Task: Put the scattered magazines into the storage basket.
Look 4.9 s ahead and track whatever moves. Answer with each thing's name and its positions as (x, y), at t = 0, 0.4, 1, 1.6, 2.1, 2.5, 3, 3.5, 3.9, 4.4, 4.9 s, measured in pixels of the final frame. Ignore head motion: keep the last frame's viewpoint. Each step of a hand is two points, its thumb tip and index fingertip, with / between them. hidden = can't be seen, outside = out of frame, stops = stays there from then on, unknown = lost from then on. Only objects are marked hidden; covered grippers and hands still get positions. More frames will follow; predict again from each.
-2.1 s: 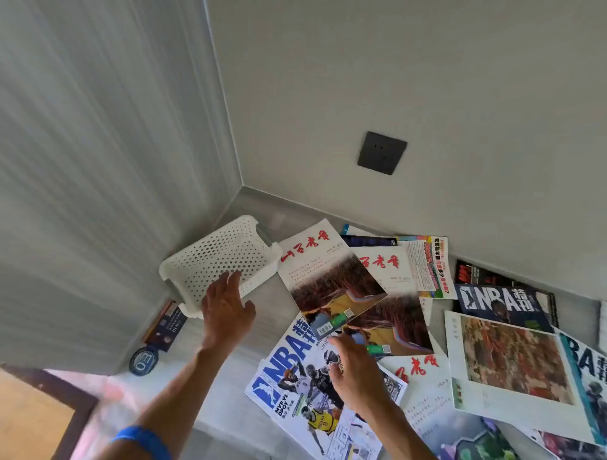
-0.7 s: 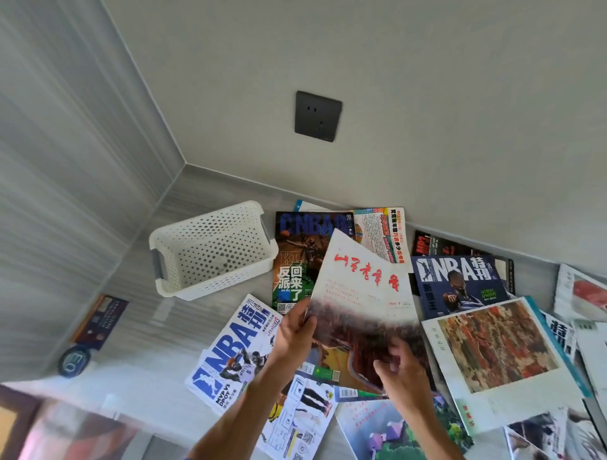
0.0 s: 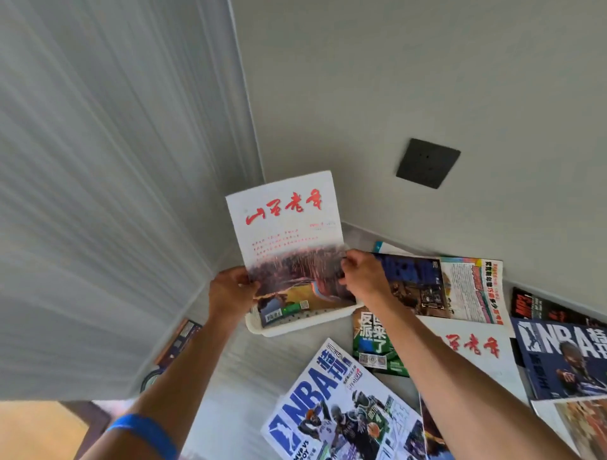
red-titled magazine with autumn forest cover: (292, 248) (285, 257) (299, 271) (299, 271) (299, 271) (299, 271) (299, 271) hidden hidden hidden hidden
red-titled magazine with autumn forest cover: (474, 370) (474, 370) (474, 370) (469, 410) (457, 359) (313, 244) (283, 261) (287, 269) stops
white NBA magazine with several players: (341, 417) (341, 417) (341, 417) (341, 417) (341, 417) (341, 417) (341, 417) (344, 440) (394, 430) (396, 403) (290, 255)
left hand: (257, 286)/(258, 276) (256, 285)/(242, 276) (248, 323)/(247, 310) (433, 413)/(425, 392) (409, 381)/(419, 366) (269, 281)/(274, 267) (237, 287)/(239, 286) (302, 450)/(305, 421) (323, 441)/(304, 418) (352, 411)/(350, 389) (246, 271)/(246, 252)
right hand: (343, 264)/(338, 269) (328, 274)/(331, 266) (356, 348)/(351, 323) outside/(466, 440) (494, 405)/(492, 397) (382, 273)/(377, 273) (332, 292)/(329, 272) (382, 418)/(389, 399) (433, 425)/(428, 411) (454, 420)/(447, 393) (342, 261)/(338, 261)

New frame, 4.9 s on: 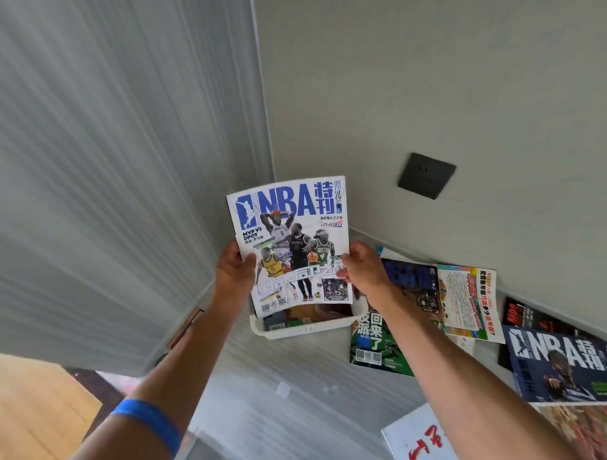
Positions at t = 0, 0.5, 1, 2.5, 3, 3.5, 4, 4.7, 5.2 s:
white NBA magazine with several players: (294, 247) (288, 264) (236, 254) stops
red-titled magazine with green landscape cover: (422, 438) (422, 438) (422, 438) (292, 261) (285, 290) (344, 246) stops
dark NBA magazine with green court: (396, 318) (396, 318) (396, 318) (396, 318) (396, 318) (389, 305) (448, 379) (484, 415) (464, 410)
left hand: (254, 258)/(255, 241) (239, 296)/(243, 282) (258, 342)/(258, 324) (257, 302)/(266, 280) (242, 343)/(243, 312) (320, 348)/(323, 344) (344, 360)/(345, 360) (442, 405)/(440, 374) (408, 408)/(420, 412)
right hand: (342, 255)/(337, 254) (321, 303)/(318, 305) (359, 359)/(353, 340) (350, 282)/(343, 283) (318, 342)/(317, 346) (412, 340)/(433, 347) (481, 430)/(488, 443) outside/(530, 425) (508, 433)/(518, 438)

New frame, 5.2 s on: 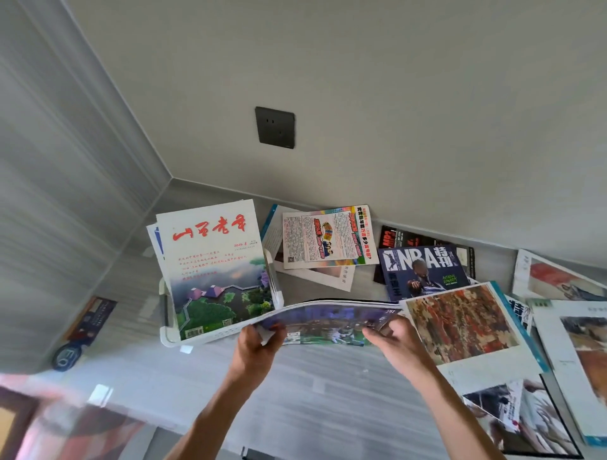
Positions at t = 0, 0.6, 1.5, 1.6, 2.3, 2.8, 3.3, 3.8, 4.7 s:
dark NBA magazine with green court: (324, 322) (223, 242) (195, 267) (180, 266) (207, 266) stops
pink-covered magazine with painting on back: (469, 334) (469, 334) (469, 334) (469, 334) (375, 354) (365, 364) (355, 370) (350, 314) (206, 258)
left hand: (281, 334)/(284, 333) (167, 270)/(166, 254) (152, 287)/(149, 279) (153, 290)/(140, 264) (337, 369)/(334, 338) (343, 358)/(358, 351) (328, 339)/(321, 302) (301, 314)/(301, 299) (155, 278)/(159, 270)
right hand: (363, 331)/(370, 333) (267, 246)/(264, 235) (241, 276)/(236, 243) (245, 282)/(240, 252) (366, 423)/(368, 388) (387, 402)/(389, 381) (386, 355)/(374, 336) (397, 326)/(395, 316) (254, 255)/(251, 258)

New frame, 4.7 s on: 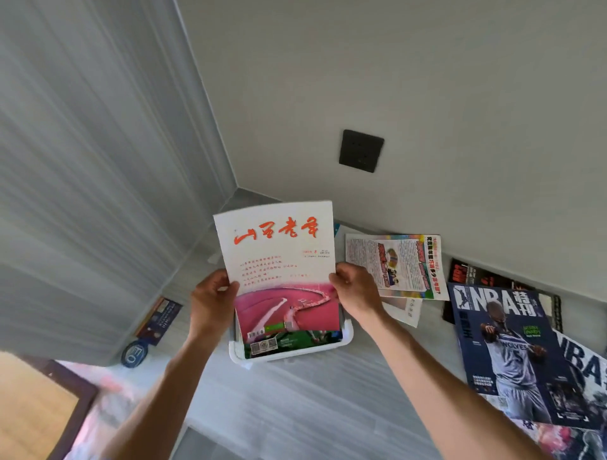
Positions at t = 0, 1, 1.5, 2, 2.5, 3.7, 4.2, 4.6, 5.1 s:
white plastic basket: (290, 332) (290, 332) (290, 332) (290, 332) (356, 401) (308, 355) stops
pink-covered magazine with painting on back: (282, 272) (371, 348) (384, 342) (381, 345) (290, 299) stops
navy NBA magazine with Wolves player: (520, 353) (520, 353) (520, 353) (520, 353) (520, 353) (484, 342) (478, 435) (518, 414) (326, 289)
left hand: (236, 286)/(241, 279) (325, 337)/(309, 297) (351, 324)/(338, 297) (352, 324)/(342, 304) (321, 362)/(328, 329) (378, 381)/(386, 360) (436, 420)/(428, 413) (485, 432)/(489, 410) (278, 325)/(291, 313)
right hand: (331, 276)/(326, 278) (421, 369)/(445, 345) (426, 357)/(437, 333) (415, 335)/(427, 312) (418, 417)/(420, 424) (452, 412)/(468, 373) outside (527, 441)/(535, 417) (387, 295)/(385, 294)

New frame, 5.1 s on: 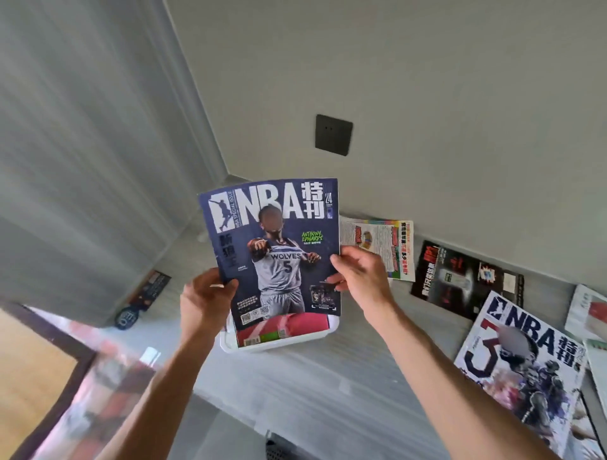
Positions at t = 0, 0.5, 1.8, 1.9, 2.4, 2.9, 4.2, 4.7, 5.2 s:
navy NBA magazine with Wolves player: (277, 251) (251, 271) (269, 275) (269, 275) (269, 275) (269, 275) hidden hidden hidden
white NBA magazine with large 3: (522, 372) (522, 372) (456, 409) (457, 409) (429, 353) (356, 308) (235, 265) stops
black-bordered magazine with girl on cover: (583, 432) (583, 432) (583, 432) (583, 432) (583, 432) (583, 432) (502, 394) (417, 412) (419, 408)
left hand: (234, 285)/(243, 270) (210, 295)/(212, 286) (430, 397)/(417, 384) (434, 401)/(428, 387) (402, 359)/(401, 350) (297, 320)/(303, 311) (384, 374)/(392, 370) (415, 403)/(405, 381) (418, 398)/(429, 390)
right hand: (333, 258)/(330, 257) (303, 273)/(293, 269) outside/(515, 458) outside (481, 376)/(484, 368) (406, 309)/(402, 310) (478, 419)/(492, 400) outside/(445, 439) (462, 446)/(472, 433)

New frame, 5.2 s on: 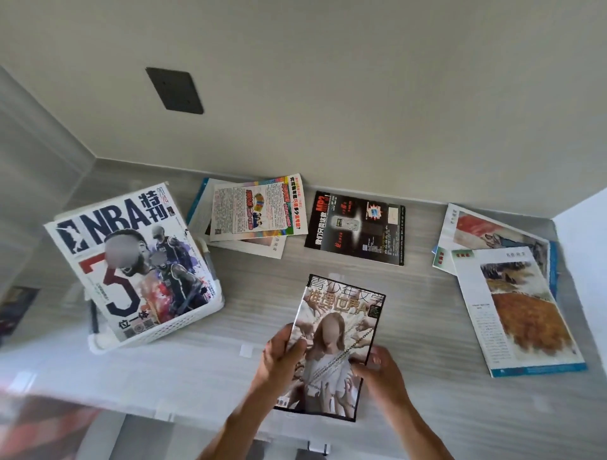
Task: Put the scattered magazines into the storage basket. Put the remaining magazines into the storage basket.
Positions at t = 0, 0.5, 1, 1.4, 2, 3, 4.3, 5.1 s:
black-bordered magazine with girl on cover: (329, 346) (181, 255) (157, 277) (124, 285) stops
red-titled magazine with ochre painting on back: (518, 311) (518, 311) (518, 311) (518, 311) (518, 311) (417, 319) (361, 308) (231, 216)
left hand: (302, 343)/(311, 333) (102, 281)/(94, 265) (63, 306)/(63, 292) (104, 290)/(102, 276) (353, 317)/(360, 296) (380, 341)/(393, 326) (309, 328)/(321, 319) (179, 251)/(178, 240)
right hand: (352, 370)/(361, 355) (201, 252)/(196, 250) (151, 262)/(150, 255) (185, 298)/(185, 281) (430, 336)/(443, 318) (396, 362)/(386, 344) (378, 333)/(378, 308) (291, 235)/(291, 233)

